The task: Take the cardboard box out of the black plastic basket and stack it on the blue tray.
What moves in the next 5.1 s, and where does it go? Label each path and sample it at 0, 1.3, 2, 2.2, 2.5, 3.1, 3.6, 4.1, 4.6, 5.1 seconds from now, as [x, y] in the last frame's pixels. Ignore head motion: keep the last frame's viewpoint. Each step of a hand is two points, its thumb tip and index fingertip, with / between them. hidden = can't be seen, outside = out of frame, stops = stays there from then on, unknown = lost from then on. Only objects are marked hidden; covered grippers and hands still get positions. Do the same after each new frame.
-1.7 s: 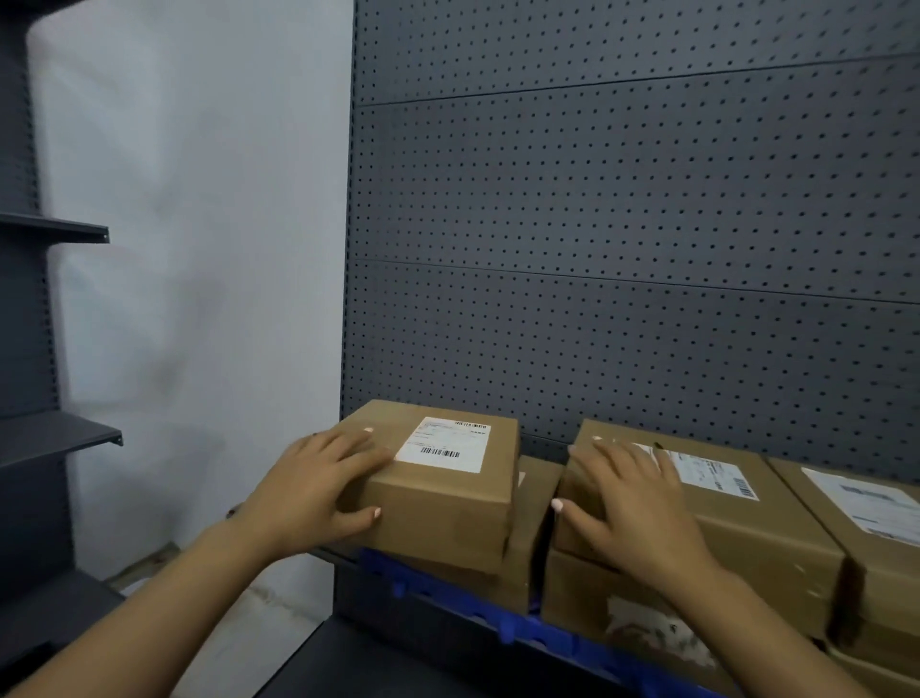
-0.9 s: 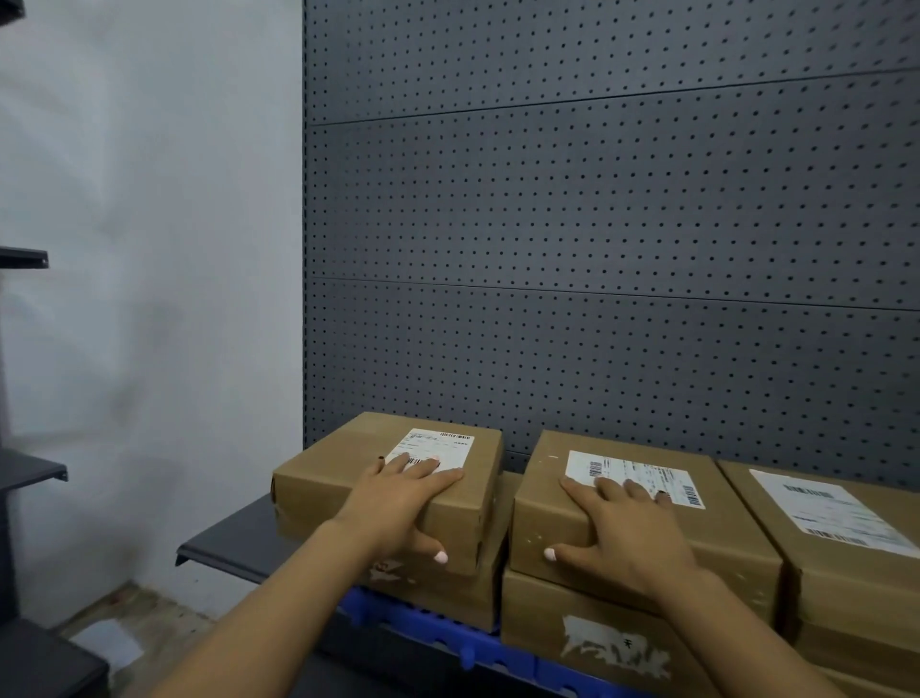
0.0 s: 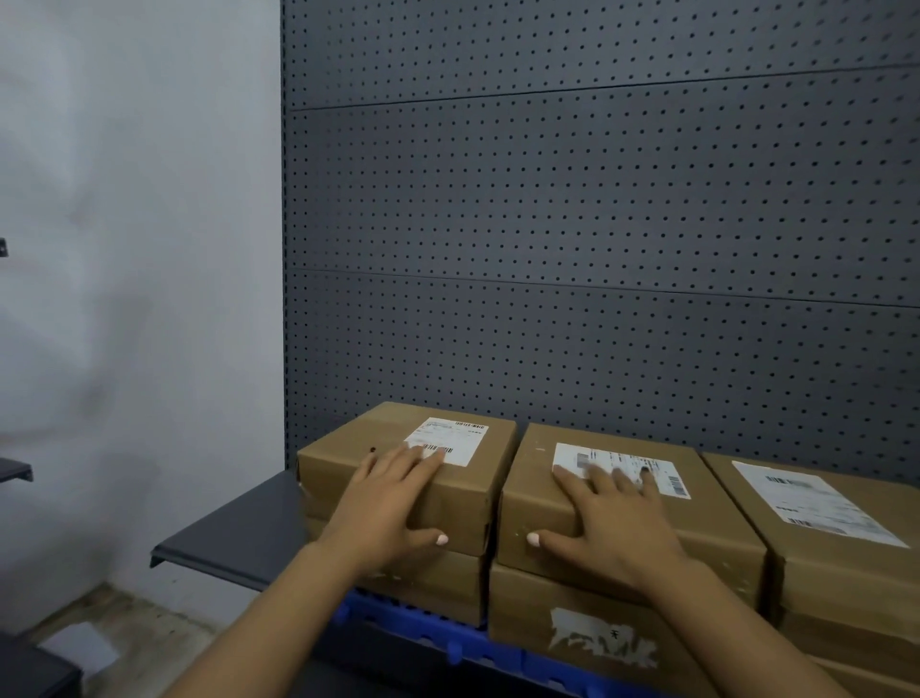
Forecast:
left hand: [451, 528]/[446, 438] [346, 561]/[279, 516] [377, 560]/[289, 486] [380, 557]/[291, 487] [385, 556]/[294, 486] [427, 542]/[359, 447] [481, 553]/[474, 458] [496, 557]/[480, 455] [532, 584]/[550, 470] [537, 584]/[548, 473]
right hand: [529, 528]/[554, 456] [416, 536]/[424, 456] [424, 526]/[434, 449] [426, 523]/[436, 450] [428, 524]/[437, 449] [473, 512]/[495, 433] [571, 560]/[581, 470] [576, 572]/[584, 461] [623, 634]/[613, 489] [618, 609]/[614, 484]

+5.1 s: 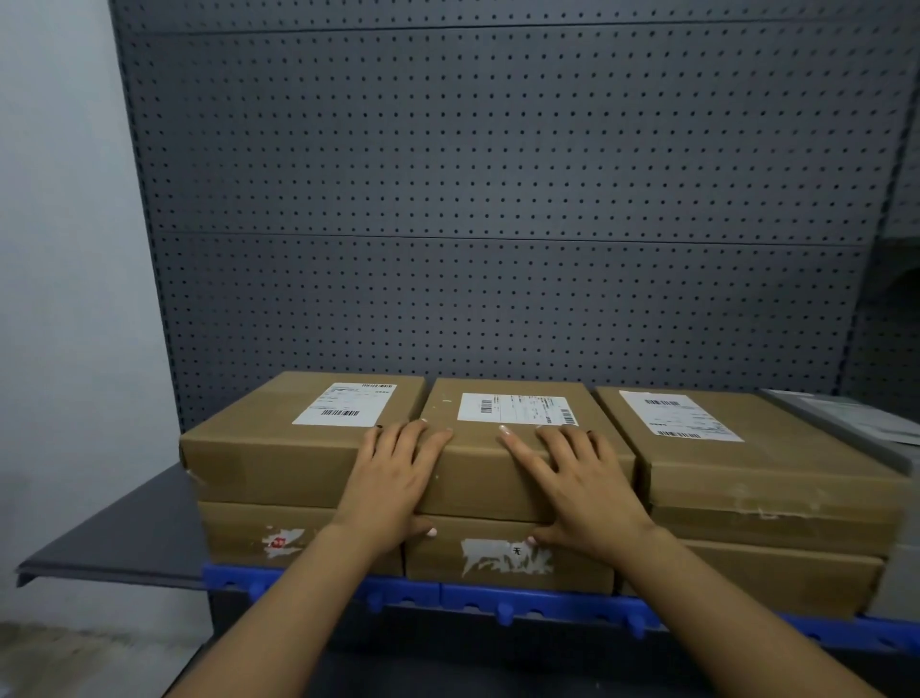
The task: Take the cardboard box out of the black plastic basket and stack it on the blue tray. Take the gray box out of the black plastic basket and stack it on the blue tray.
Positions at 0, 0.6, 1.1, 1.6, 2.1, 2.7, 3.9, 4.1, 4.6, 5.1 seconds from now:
left hand: [447, 522]/[450, 420] [489, 509]/[482, 401] [561, 508]/[560, 415] [560, 509]/[562, 418] [561, 509]/[561, 416] [734, 656]/[714, 503] outside outside outside outside
right hand: [518, 530]/[507, 420] [587, 506]/[601, 398] [666, 517]/[677, 428] [680, 546]/[706, 433] [673, 536]/[701, 433] outside outside outside unknown

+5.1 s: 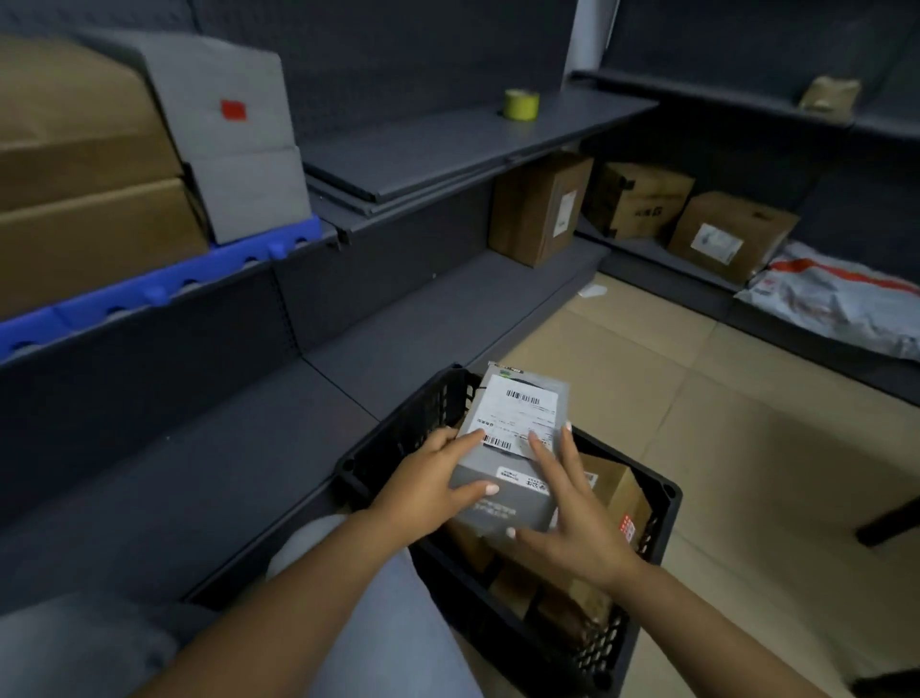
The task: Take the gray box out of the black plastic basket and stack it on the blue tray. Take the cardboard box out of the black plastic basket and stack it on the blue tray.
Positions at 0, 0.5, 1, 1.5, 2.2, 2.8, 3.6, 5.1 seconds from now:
gray box with shipping label: [513, 446] [374, 203] outside outside outside outside outside hidden
cardboard box with red print: [615, 504] [615, 504] hidden hidden hidden hidden hidden [567, 510]
left hand: [491, 484]/[479, 424] [335, 323]/[302, 191] outside outside [157, 36]/outside [154, 31]/outside [137, 28]/outside [513, 533]/[508, 464]
right hand: [506, 531]/[530, 433] [403, 337]/[384, 209] [192, 9]/outside outside [181, 29]/outside [185, 42]/outside [196, 40]/outside [549, 590]/[587, 509]

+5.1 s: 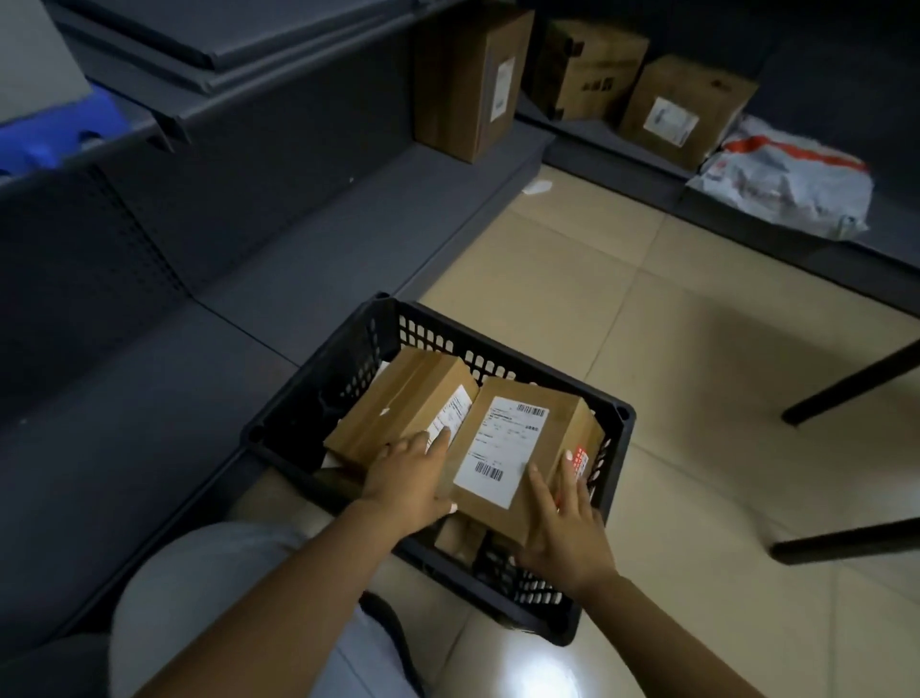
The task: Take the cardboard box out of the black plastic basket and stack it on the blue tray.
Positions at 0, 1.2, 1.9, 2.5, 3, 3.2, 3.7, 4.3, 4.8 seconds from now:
cardboard box with red print: [517, 458] [549, 357] outside outside outside outside outside outside outside
left hand: [458, 497]/[448, 418] [496, 438]/[484, 355] unknown
right hand: [502, 546]/[539, 456] [577, 464]/[620, 380] unknown

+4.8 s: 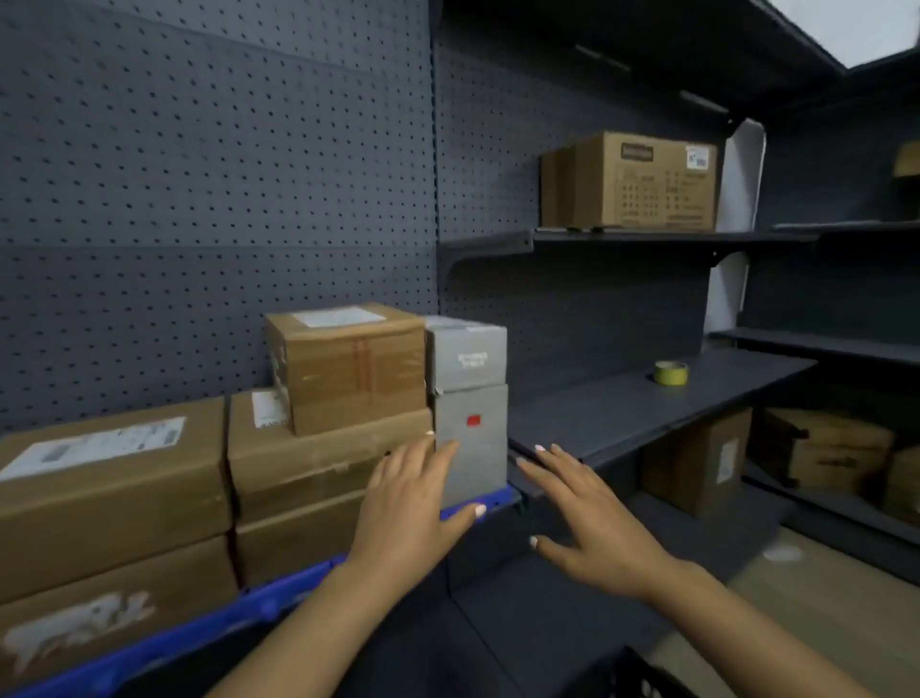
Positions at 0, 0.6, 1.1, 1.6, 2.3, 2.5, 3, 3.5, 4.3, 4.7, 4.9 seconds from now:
taped cardboard box with label: outside outside outside outside outside outside [657, 492] [207, 282] [125, 385] [170, 385] [184, 384]
left hand: [486, 496]/[458, 428] outside/[584, 695] outside outside outside outside/[666, 669] [606, 596]/[550, 450] [173, 395]/[50, 241] [83, 371]/[31, 313] [124, 369]/[82, 324] [145, 373]/[100, 328]
right hand: [526, 534]/[518, 452] outside outside outside outside outside [707, 630]/[728, 521] [317, 387]/[317, 265] [200, 365]/[224, 310] [253, 377]/[280, 315] [263, 390]/[278, 315]

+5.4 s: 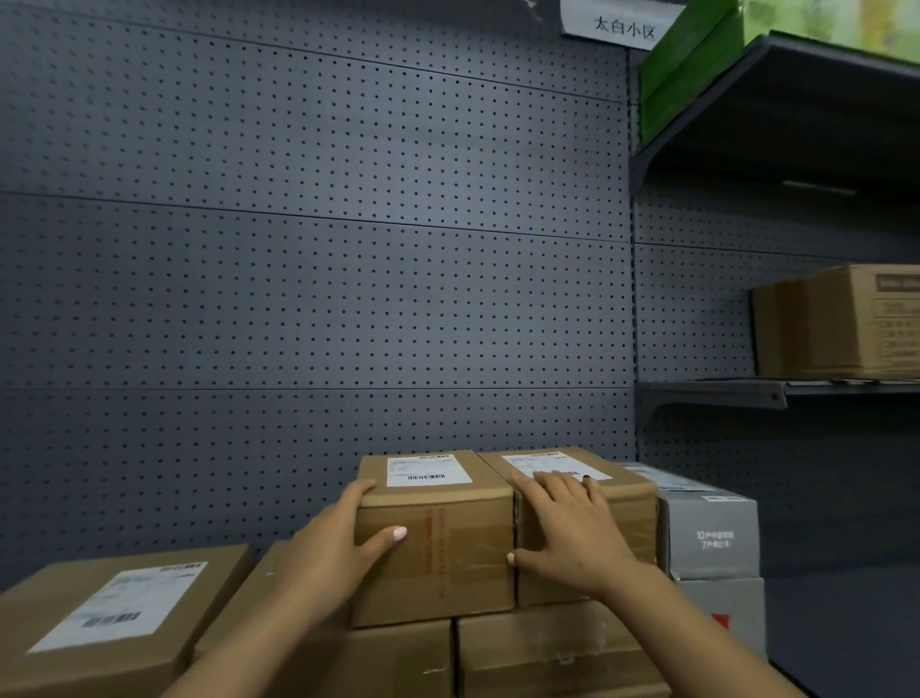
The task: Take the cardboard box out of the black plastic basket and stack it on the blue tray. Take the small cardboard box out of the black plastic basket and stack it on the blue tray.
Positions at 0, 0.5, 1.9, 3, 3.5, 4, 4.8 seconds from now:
left hand: [404, 520]/[377, 469] [459, 547]/[420, 461] outside outside outside unknown
right hand: [503, 547]/[510, 462] [561, 584]/[562, 479] unknown

